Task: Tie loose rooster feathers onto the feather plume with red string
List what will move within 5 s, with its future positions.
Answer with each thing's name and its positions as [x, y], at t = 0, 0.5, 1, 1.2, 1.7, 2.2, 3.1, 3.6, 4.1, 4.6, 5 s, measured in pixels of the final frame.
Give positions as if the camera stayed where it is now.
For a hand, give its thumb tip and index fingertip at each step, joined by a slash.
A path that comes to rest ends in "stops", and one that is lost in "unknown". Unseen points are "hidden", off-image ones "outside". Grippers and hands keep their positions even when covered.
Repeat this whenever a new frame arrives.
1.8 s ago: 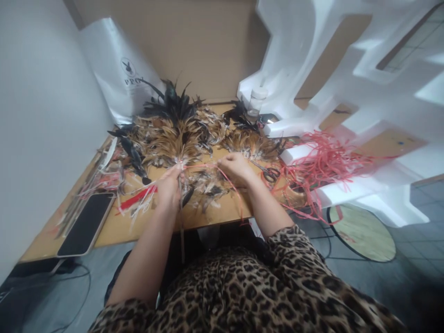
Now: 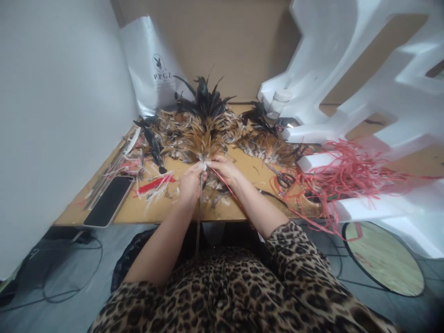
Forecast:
brown and black feather plume on a stick: [204, 135] [207, 135] [206, 133] [216, 138] [215, 167] [194, 141] [197, 128] [198, 137] [203, 129] [207, 127] [207, 129]
red binding string: [228, 188] [230, 190] [236, 203] [240, 203] [245, 200] [275, 188] [221, 203] [197, 172] [199, 161] [204, 159] [227, 201]
left hand: [207, 165]/[206, 162] [208, 164]/[207, 162] [197, 164]/[198, 158] [192, 169]/[197, 161] [178, 169]/[191, 162] [154, 175]/[157, 167] [192, 158]/[189, 156] [191, 167]/[189, 162] [197, 168]/[198, 156] [201, 167]/[194, 160] [207, 162]/[209, 164]
right hand: [205, 163]/[210, 162] [204, 162]/[211, 161] [202, 168]/[201, 174] [199, 165]/[200, 171] [190, 143]/[193, 143] [225, 156]/[224, 158] [197, 163]/[194, 165] [196, 171]/[190, 174] [198, 163]/[195, 163] [202, 164]/[201, 163] [207, 166]/[206, 166]

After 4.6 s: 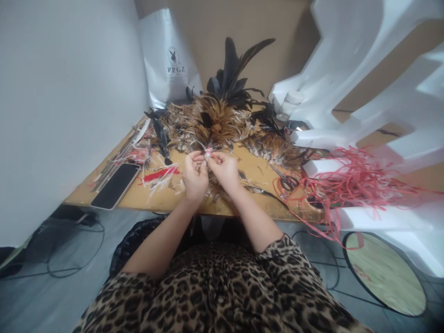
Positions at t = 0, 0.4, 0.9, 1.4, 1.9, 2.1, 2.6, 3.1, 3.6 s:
brown and black feather plume on a stick: [216, 122] [215, 124] [215, 121] [215, 127] [209, 127] [214, 129] [216, 130] [218, 130] [222, 131]
red binding string: [210, 153] [229, 196] [238, 202] [236, 189] [236, 189] [236, 189] [236, 192] [238, 199] [239, 199]
small brown feather tuft: hidden hidden hidden [263, 142] [262, 143] [257, 138] [215, 155] stops
left hand: [206, 161]/[200, 154] [213, 156]/[215, 158] [213, 156]/[214, 157] [211, 161]/[209, 161] [207, 162]/[206, 163] [210, 163]/[209, 163] [213, 165]/[213, 163] stops
right hand: [207, 158]/[207, 157] [212, 160]/[211, 160] [212, 159]/[213, 160] [256, 152]/[254, 154] [262, 151]/[262, 152] [259, 146]/[263, 151] [217, 161]/[219, 161] [213, 161]/[217, 162] [212, 160]/[215, 162]

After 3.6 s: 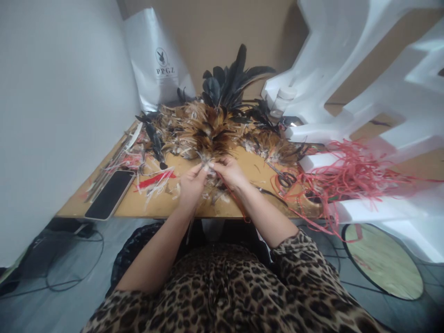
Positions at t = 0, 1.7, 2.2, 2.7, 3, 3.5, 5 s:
brown and black feather plume on a stick: [216, 132] [210, 161] [189, 117] [201, 123] [202, 130] [196, 130] [204, 134]
red binding string: [237, 201] [239, 177] [236, 187] [213, 206] [215, 209] [214, 208] [228, 202]
left hand: [210, 168]/[210, 165] [163, 171]/[174, 164] [165, 160]/[164, 164] [193, 161]/[189, 162] [194, 165]/[188, 164] [190, 170]/[190, 161] [208, 164]/[209, 166]
right hand: [207, 163]/[211, 164] [203, 139]/[206, 140] [225, 183]/[220, 181] [189, 161]/[195, 166] [194, 166]/[198, 170] [190, 166]/[193, 169] [206, 169]/[208, 170]

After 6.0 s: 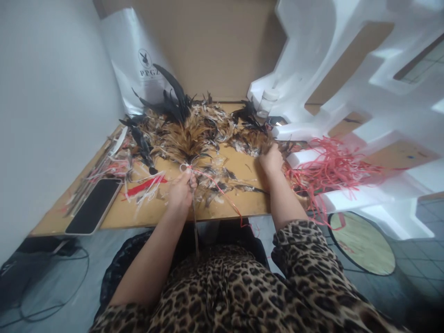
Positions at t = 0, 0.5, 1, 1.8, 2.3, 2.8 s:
brown and black feather plume on a stick: [187, 139] [191, 141] [190, 138] [194, 137] [178, 133] [187, 139]
red binding string: [224, 195] [224, 195] [221, 195] [225, 199] [218, 203] [224, 216]
small brown feather tuft: [264, 144] [241, 142] [193, 155] [195, 156] hidden hidden
left hand: [193, 169]/[192, 171] [197, 168]/[196, 171] [195, 170]/[196, 170] [199, 168]/[200, 170] [184, 166]/[185, 170] [180, 174]/[179, 170]
right hand: [264, 154]/[269, 149] [239, 151]/[243, 153] [195, 163]/[199, 165] [197, 161]/[200, 163] [191, 173]/[187, 176] [184, 183]/[184, 190]

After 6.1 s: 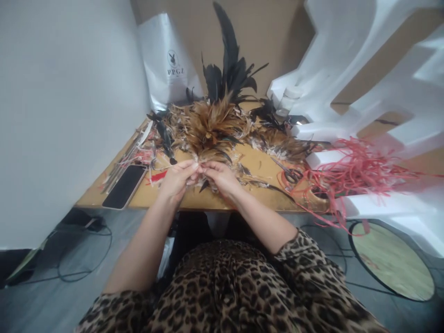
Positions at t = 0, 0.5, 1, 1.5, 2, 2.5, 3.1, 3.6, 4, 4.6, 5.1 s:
brown and black feather plume on a stick: [212, 128] [210, 139] [218, 142] [219, 137] [228, 141] [218, 142] [207, 132] [205, 130] [214, 132] [219, 134] [222, 133]
red binding string: [207, 172] [218, 202] [220, 204] [225, 204] [233, 205] [237, 205] [240, 184] [240, 184] [240, 184] [244, 192] [242, 194]
small brown feather tuft: hidden hidden hidden hidden hidden hidden [260, 138] [254, 135] [252, 128] [220, 150] [221, 149]
left hand: [200, 166]/[199, 169] [204, 170]/[201, 171] [201, 172]/[201, 163] [211, 174]/[209, 163] [218, 173]/[211, 164] [216, 165]/[215, 170] [207, 160]/[208, 160] [207, 159]/[209, 159] [215, 158]/[216, 158] [219, 158]/[221, 160] [222, 158]/[222, 162]
right hand: [199, 168]/[199, 168] [207, 171]/[209, 174] [203, 164]/[208, 172] [212, 164]/[221, 171] [217, 162]/[225, 172] [213, 163]/[223, 173] [258, 147]/[256, 149] [256, 143]/[256, 143] [251, 137]/[254, 140] [222, 157]/[225, 159] [219, 157]/[224, 157]

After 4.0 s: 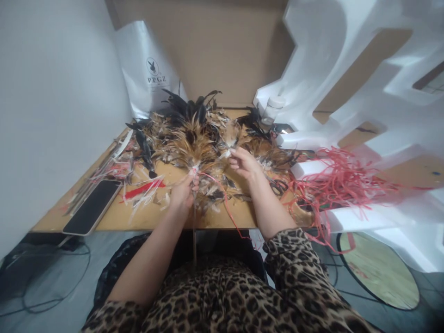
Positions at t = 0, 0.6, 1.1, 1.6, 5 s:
brown and black feather plume on a stick: [194, 145] [198, 148] [200, 146] [186, 140] [176, 127]
red binding string: [225, 199] [226, 209] [224, 211] [223, 214] hidden
small brown feather tuft: [231, 142] [198, 165] [199, 164] hidden hidden
left hand: [195, 172]/[196, 172] [198, 172]/[200, 175] [200, 173]/[202, 177] [183, 172]/[185, 174] [172, 158]/[171, 163]
right hand: [230, 151]/[235, 154] [200, 173]/[205, 173] [197, 172]/[205, 172] [193, 180]/[192, 187] unknown

